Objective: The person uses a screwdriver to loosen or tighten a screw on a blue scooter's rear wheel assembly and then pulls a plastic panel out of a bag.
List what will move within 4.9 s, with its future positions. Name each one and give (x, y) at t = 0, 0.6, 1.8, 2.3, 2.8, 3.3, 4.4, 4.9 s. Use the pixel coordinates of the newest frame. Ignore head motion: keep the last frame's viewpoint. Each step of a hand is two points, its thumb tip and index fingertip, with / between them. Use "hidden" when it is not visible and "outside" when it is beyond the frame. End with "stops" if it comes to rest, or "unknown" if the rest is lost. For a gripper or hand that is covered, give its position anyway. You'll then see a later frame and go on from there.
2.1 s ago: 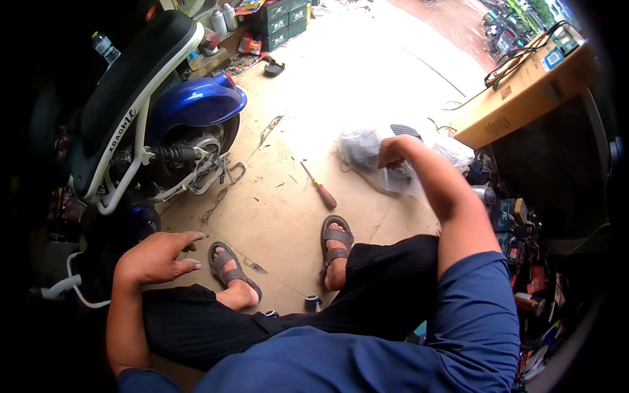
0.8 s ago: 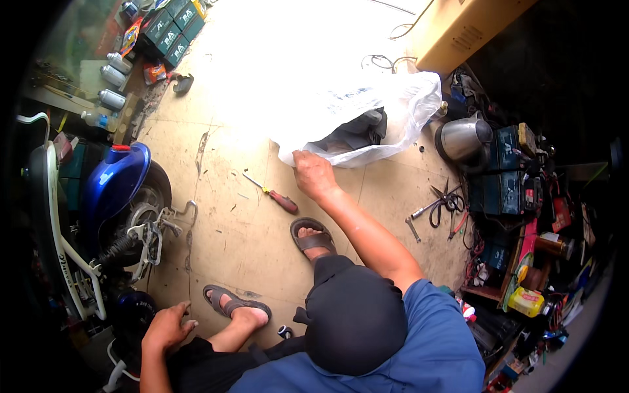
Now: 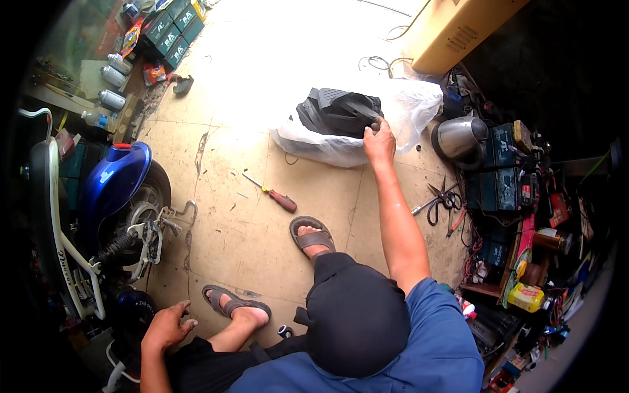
small black ribbed footrest cover: (366, 113) (370, 106) (383, 118) (279, 172) (169, 246) (161, 248) (165, 242) (166, 244)
left hand: (196, 326)/(186, 304) (196, 326)/(187, 305) (196, 324)/(187, 302) (196, 317)/(194, 289) (170, 260)/(173, 250) (156, 262)/(144, 257) (162, 262)/(164, 254) (163, 266)/(163, 256)
right hand: (369, 128)/(378, 119) (384, 103)/(390, 96) (392, 124)/(396, 117) (300, 196)/(300, 186) (183, 265)/(186, 252) (161, 234)/(164, 219) (166, 223)/(170, 222) (168, 222)/(169, 220)

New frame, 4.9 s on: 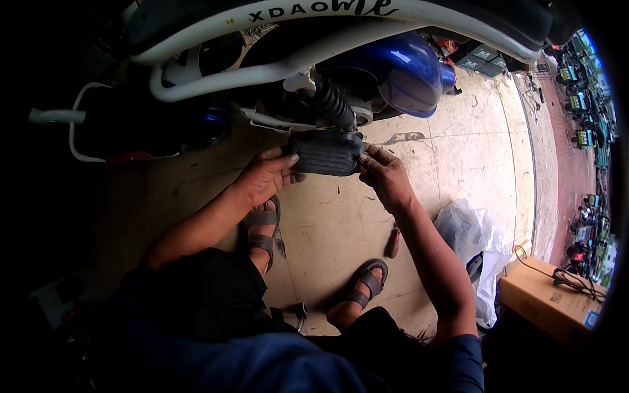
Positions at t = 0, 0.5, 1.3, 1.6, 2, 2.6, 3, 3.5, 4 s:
small black ribbed footrest cover: (325, 153) (326, 154) (328, 171) (326, 158) (326, 154) (327, 154) (323, 156) (324, 152) (330, 153)
left hand: (293, 157)/(302, 150) (294, 156)/(302, 152) (295, 177)/(301, 161) (298, 166)/(304, 158) (297, 160)/(307, 153) (298, 159)/(307, 154) (294, 164)/(304, 156) (292, 150)/(303, 145) (294, 147)/(308, 147)
right hand: (363, 156)/(355, 147) (365, 157)/(356, 147) (363, 175)/(359, 158) (366, 156)/(361, 145) (366, 152)/(360, 142) (367, 153)/(358, 145) (362, 153)/(357, 144) (363, 152)/(356, 147) (368, 151)/(363, 144)

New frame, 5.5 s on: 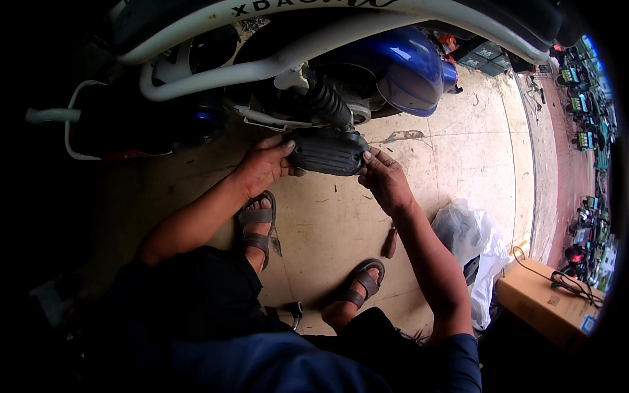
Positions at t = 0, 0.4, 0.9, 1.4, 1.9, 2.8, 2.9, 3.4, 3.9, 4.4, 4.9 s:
white translucent plastic bag: (470, 250) (470, 250) (470, 250) (470, 250) (470, 250) (470, 250) (470, 250) (470, 250) (470, 250) (470, 250) (457, 272)
small black ribbed footrest cover: (327, 151) (322, 151) (323, 148) (321, 150) (319, 152) (363, 301) (391, 345) (464, 330) (475, 313) (497, 281) (503, 290)
left hand: (290, 141)/(303, 140) (288, 144)/(300, 145) (289, 146)/(299, 148) (288, 149)/(298, 147) (288, 150)/(297, 146) (308, 221)/(317, 196) (310, 237)/(322, 216) (217, 289)/(222, 270) (364, 390)/(396, 374) (466, 268)/(480, 267) (447, 244)/(451, 231)
right hand: (369, 153)/(360, 155) (363, 154)/(357, 160) (363, 148)/(355, 157) (357, 155)/(351, 154) (355, 156)/(352, 153) (366, 257)/(361, 244) (403, 283)/(398, 270) (453, 321)/(455, 314) (465, 294)/(466, 288) (478, 271)/(480, 267) (474, 274)/(488, 273)

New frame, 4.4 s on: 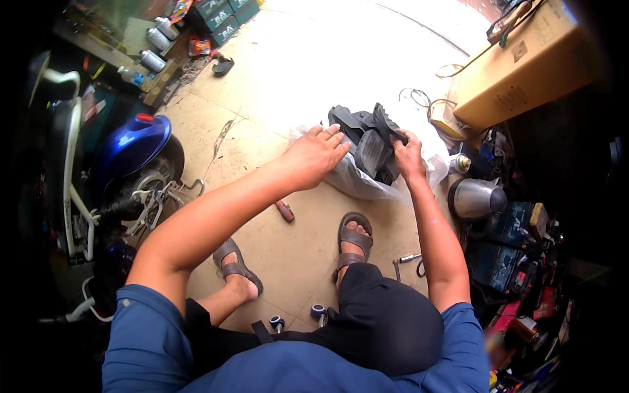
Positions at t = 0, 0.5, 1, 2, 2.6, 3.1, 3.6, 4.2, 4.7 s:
white translucent plastic bag: (371, 167) (373, 163) (375, 167) (378, 160) (377, 160) (378, 157) (370, 144) stops
dusty gray ribbed footrest cover: (371, 151) (371, 151) (396, 148) (352, 146) (332, 129) (333, 129) (331, 128) (325, 120) (331, 108)
black plastic footrest cover: hidden hidden hidden hidden (361, 164) (360, 162) (367, 156) (352, 150) (352, 150)
left hand: (322, 163)/(340, 143) (313, 161)/(313, 146) (340, 150)/(324, 125) (332, 142)/(334, 131) (317, 132)/(318, 124) (318, 130)/(316, 122) (313, 126)/(312, 123) (312, 120)/(308, 114) (317, 110)/(313, 102)
right hand: (394, 136)/(396, 131) (381, 146)/(395, 127) (406, 154)/(413, 143) (369, 170)/(385, 147) (345, 197)/(347, 190) (351, 184)/(361, 170) (387, 172)/(383, 171) (381, 166)/(388, 158) (383, 139)/(394, 136)

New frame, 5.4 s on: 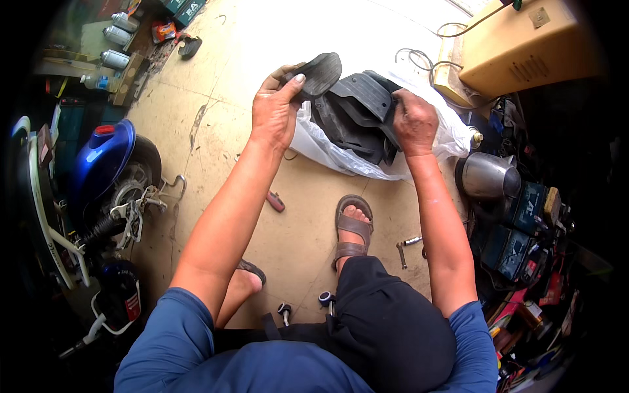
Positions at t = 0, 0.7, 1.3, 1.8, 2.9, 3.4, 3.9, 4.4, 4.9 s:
dusty gray ribbed footrest cover: (316, 76) (331, 83) (326, 95) (326, 95) (326, 95) (326, 95) (326, 95) (326, 95) hidden
large black plastic panel with angled flange: (366, 96) (383, 114) (354, 117) (345, 135) (345, 136) (335, 137) (346, 135) (384, 138) (238, 185)
left hand: (302, 78)/(295, 66) (326, 102)/(323, 84) (330, 137)/(327, 113) (304, 150)/(308, 125) (339, 167)/(342, 159) (338, 173)/(336, 159) (339, 170)/(329, 163) (338, 135)/(326, 123) (204, 201)/(200, 183)
right hand: (398, 101)/(399, 95) (410, 120)/(405, 120) (377, 132)/(377, 125) (370, 144)/(368, 133) (350, 169)/(356, 151) (349, 169)/(358, 152) (354, 165)/(363, 149) (414, 148)/(418, 137) (257, 196)/(259, 178)

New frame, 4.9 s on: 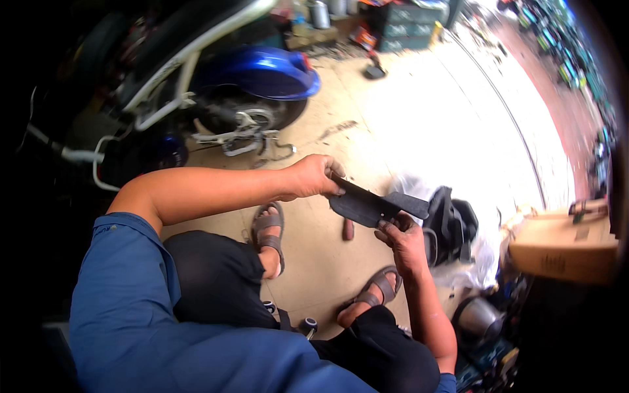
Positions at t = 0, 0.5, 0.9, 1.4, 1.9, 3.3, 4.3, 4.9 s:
white translucent plastic bag: (447, 231) (447, 231) (447, 231) (447, 231) (447, 231) (447, 231) (447, 231) (446, 246)
large black plastic panel with angled flange: (371, 205) (259, 148) (253, 143) (254, 145) (256, 145) (255, 144) (435, 235) (439, 252)
left hand: (342, 193)/(343, 178) (235, 158)/(236, 156) (230, 148)/(232, 147) (229, 151)/(232, 150) (232, 149)/(235, 150) (225, 149)/(233, 148) (277, 200)/(288, 186) (398, 203)/(410, 202)
right hand: (383, 223)/(387, 213) (272, 151)/(274, 150) (267, 145)/(268, 144) (270, 148)/(268, 149) (274, 148)/(273, 150) (274, 144)/(272, 146) (439, 243)/(442, 233) (434, 258)/(439, 257)

